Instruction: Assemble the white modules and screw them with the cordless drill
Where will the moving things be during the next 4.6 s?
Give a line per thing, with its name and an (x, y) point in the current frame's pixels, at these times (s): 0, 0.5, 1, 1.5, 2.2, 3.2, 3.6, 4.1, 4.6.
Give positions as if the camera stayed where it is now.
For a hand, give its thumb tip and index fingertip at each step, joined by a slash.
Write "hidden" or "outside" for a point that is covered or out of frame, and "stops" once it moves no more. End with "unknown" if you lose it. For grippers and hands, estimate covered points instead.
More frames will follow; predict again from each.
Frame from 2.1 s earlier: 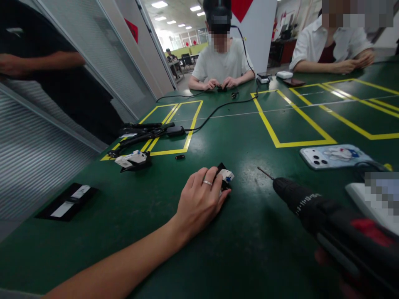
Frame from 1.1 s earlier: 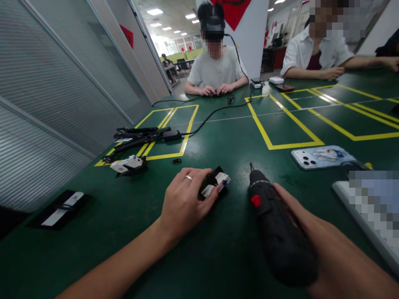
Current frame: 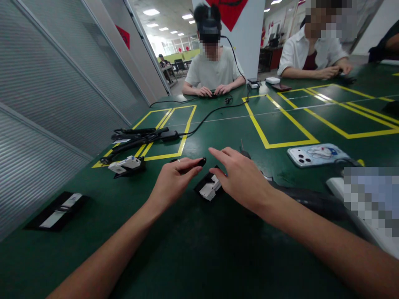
white module with blue switch: (211, 189) (211, 189) (209, 179) (206, 177) (219, 199) (210, 177) (208, 172) (211, 162) (211, 166)
black mounting base: (203, 186) (203, 186) (210, 187) (207, 185) (225, 207) (214, 187) (206, 183) (146, 179) (139, 195)
small black clamp strip: (202, 162) (211, 168) (211, 165) (204, 158) hidden (174, 169) stops
left hand: (202, 169)/(205, 161) (207, 172)/(207, 167) (212, 186)/(210, 177) (213, 178)/(212, 178) (218, 208)/(215, 203) (211, 184)/(206, 180) (215, 187)/(205, 168) (155, 185)/(136, 178) (147, 196)/(127, 192)
right hand: (214, 170)/(210, 150) (214, 172)/(212, 171) (216, 169)/(217, 168) (208, 162)/(209, 157) unknown

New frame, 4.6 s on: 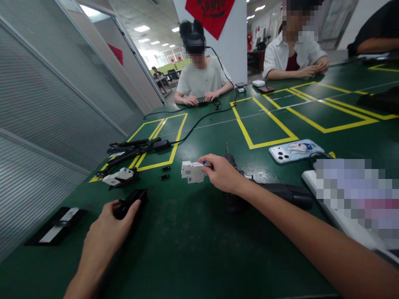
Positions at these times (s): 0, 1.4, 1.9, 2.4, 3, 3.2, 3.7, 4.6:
white module with blue switch: (195, 171) hidden (122, 196) (121, 199) (126, 196) (125, 197) (123, 203) (121, 203)
right hand: (203, 168)/(198, 164) (181, 219)/(169, 198) unknown

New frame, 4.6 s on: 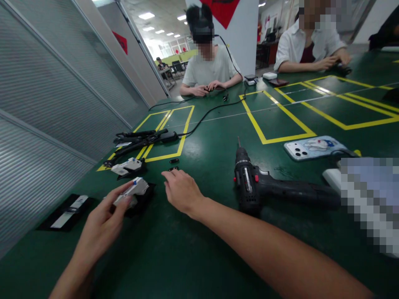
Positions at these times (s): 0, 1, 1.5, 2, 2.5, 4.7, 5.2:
white module with blue switch: (132, 193) hidden hidden (139, 189) (147, 192) stops
black mounting base: (143, 199) (143, 199) (143, 199) (151, 191) (154, 197) hidden hidden
small black clamp strip: (174, 169) hidden hidden (168, 167) (150, 175) (142, 185) (143, 185)
right hand: (168, 184)/(164, 177) (173, 173)/(173, 166) (173, 179)/(174, 180) (171, 171)/(170, 169) (158, 179)/(153, 174) (151, 192)/(147, 187) (148, 193)/(148, 190)

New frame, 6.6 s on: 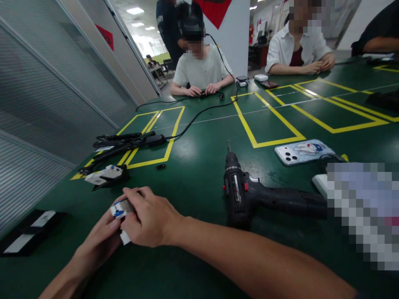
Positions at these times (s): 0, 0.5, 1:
black mounting base: (135, 195) (132, 198) (139, 211)
left hand: (128, 216)/(131, 195) (132, 215)/(132, 203) (134, 209)/(140, 191)
right hand: (124, 217)/(126, 187) (114, 219)/(122, 187) (232, 245)/(205, 179)

